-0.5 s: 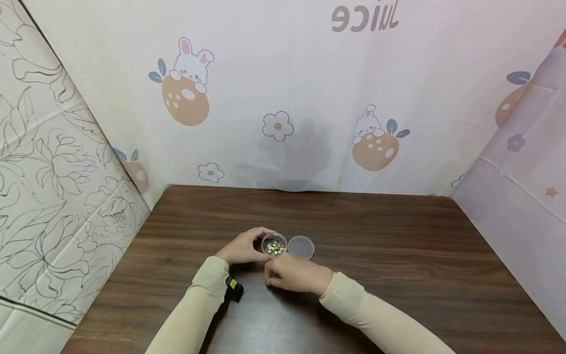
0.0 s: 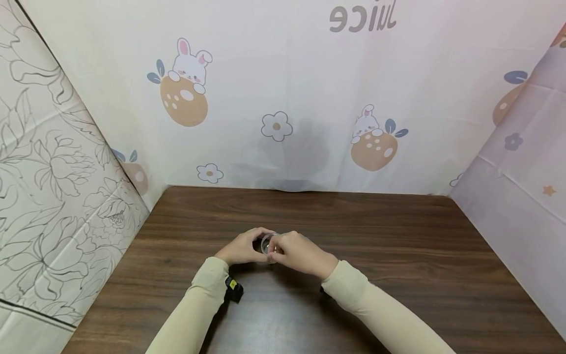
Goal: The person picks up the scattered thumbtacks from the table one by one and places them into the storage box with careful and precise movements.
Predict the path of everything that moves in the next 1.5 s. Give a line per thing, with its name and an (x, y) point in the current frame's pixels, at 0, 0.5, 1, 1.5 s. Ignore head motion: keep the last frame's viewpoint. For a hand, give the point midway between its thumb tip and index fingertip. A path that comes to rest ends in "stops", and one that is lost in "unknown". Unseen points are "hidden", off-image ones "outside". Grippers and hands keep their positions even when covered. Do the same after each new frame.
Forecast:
right hand: (277, 258) (280, 247) (280, 248) unknown

